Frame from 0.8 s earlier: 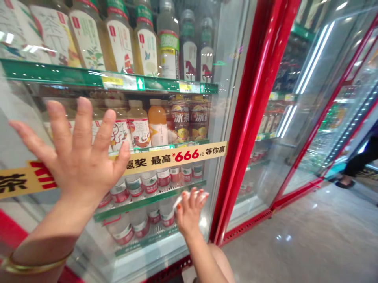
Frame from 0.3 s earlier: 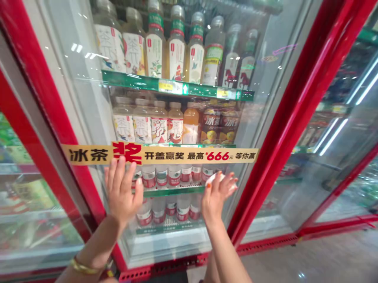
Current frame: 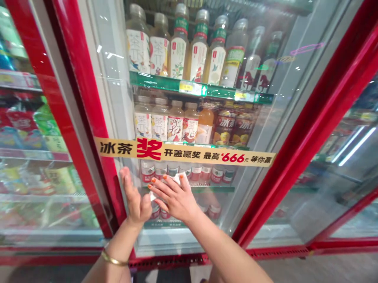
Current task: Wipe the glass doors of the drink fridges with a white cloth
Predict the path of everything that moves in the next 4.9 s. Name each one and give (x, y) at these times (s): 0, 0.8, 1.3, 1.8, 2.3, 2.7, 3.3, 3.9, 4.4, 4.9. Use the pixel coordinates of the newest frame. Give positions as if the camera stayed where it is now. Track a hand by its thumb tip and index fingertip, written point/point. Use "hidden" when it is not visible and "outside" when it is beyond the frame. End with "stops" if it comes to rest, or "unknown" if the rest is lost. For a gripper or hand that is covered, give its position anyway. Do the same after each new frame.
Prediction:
white cloth: (167, 187) (148, 163) (133, 160) (165, 152) (173, 161) (180, 157) (150, 91) (216, 105) (222, 148) (206, 157)
left hand: (147, 195)/(125, 179) (117, 202)/(112, 175) (160, 162)/(130, 149) (177, 167)/(175, 144) (177, 179)/(187, 154) (181, 177)/(193, 152) (178, 127)/(182, 90) (217, 135)/(234, 102) (214, 169)/(240, 148) (209, 182)/(233, 165)
right hand: (161, 197)/(152, 184) (140, 176)/(129, 157) (214, 168)/(217, 151) (226, 168)/(235, 154) (224, 168)/(234, 154) (223, 167)/(234, 154) (236, 162)/(247, 147) (238, 162)/(256, 147) (237, 162)/(258, 147) (235, 163)/(254, 147)

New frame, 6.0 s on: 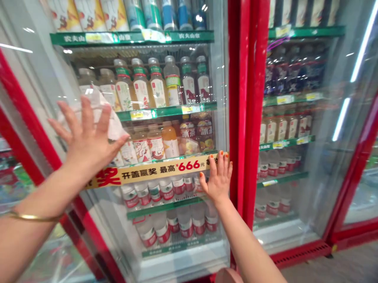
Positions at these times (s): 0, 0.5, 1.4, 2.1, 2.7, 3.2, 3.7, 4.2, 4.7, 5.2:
white cloth: (94, 118) (133, 193) (139, 215) (131, 191) (170, 211) (133, 208) (108, 198) (109, 188) (126, 179) (149, 191)
left hand: (133, 148)/(115, 115) (142, 204)/(136, 183) (157, 215)/(151, 198) (155, 194)/(134, 181) (180, 219)/(180, 205) (151, 206)/(135, 191) (129, 197)/(112, 185) (134, 191)/(113, 180) (140, 187)/(124, 173) (152, 195)/(149, 178)

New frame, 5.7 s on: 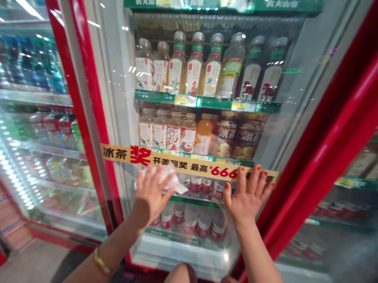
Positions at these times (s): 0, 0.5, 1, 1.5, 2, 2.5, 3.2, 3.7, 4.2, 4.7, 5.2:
white cloth: (164, 179) (167, 128) (196, 95) (187, 122) (184, 165) (180, 182) (173, 179) (156, 188) (138, 172) (134, 166) (130, 161)
left hand: (172, 183)/(171, 165) (187, 154)/(189, 128) (213, 124)/(217, 95) (189, 143)/(193, 110) (179, 171)/(192, 158) (184, 190)/(193, 177) (172, 190)/(165, 171) (167, 196)/(153, 179) (159, 187)/(141, 170) unknown
right hand: (225, 183)/(239, 168) (228, 187)/(243, 173) (228, 186)/(243, 173) (228, 186)/(249, 174) (228, 186)/(250, 175) (223, 188)/(239, 177) (223, 191)/(237, 176) (210, 183)/(214, 168) (208, 183)/(214, 168) unknown

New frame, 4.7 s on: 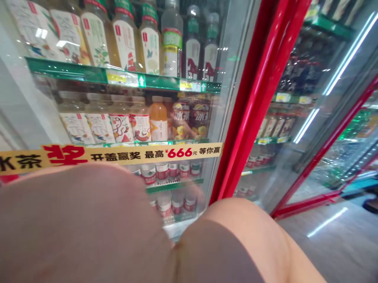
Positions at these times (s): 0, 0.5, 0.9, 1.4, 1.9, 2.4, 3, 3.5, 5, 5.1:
white cloth: (68, 174) (59, 168) (46, 162) (110, 151) (141, 172) (133, 184) (59, 166) (129, 161) (145, 110) (173, 113)

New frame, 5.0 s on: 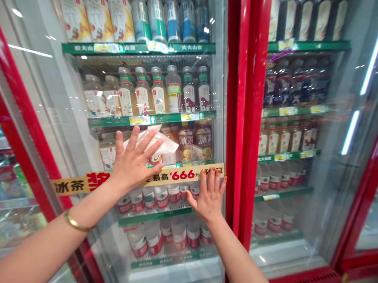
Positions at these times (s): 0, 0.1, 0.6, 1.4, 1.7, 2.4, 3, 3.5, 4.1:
white cloth: (152, 142) (174, 142) (190, 165) (191, 163) (210, 159) (193, 159) (194, 177) (201, 162) (179, 163)
left hand: (167, 166)/(166, 143) (180, 170)/(181, 144) (187, 183)/(199, 165) (164, 180)/(163, 152) (149, 175)/(146, 154) (150, 160)/(141, 138) (141, 166)/(139, 150) (142, 167)/(138, 149) (136, 172)/(131, 154)
right hand: (190, 188)/(204, 172) (189, 189)/(208, 173) (188, 191)/(209, 173) (179, 172)/(199, 156) (212, 165)/(220, 145) (173, 174)/(183, 154) (175, 189)/(183, 168) (191, 162)/(210, 147) (161, 182)/(166, 155)

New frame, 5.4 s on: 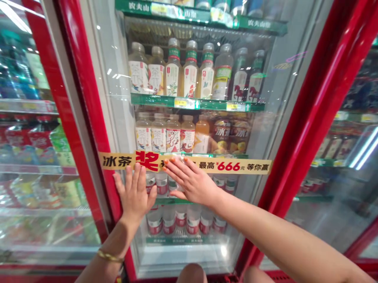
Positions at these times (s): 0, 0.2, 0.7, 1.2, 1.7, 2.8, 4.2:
white cloth: hidden hidden hidden (225, 189) (208, 207) (222, 205) hidden
left hand: (154, 185)/(143, 170) (153, 187)/(131, 173) (161, 194)/(154, 174) (159, 189)/(157, 175) (186, 193)/(187, 179) (183, 192)/(187, 179) (153, 199)/(137, 188)
right hand: (171, 192)/(164, 164) (186, 164)/(194, 137) (188, 162)/(203, 138) (213, 190)/(234, 180) (197, 210)/(208, 198) (207, 206)/(227, 196) (161, 193)/(142, 184)

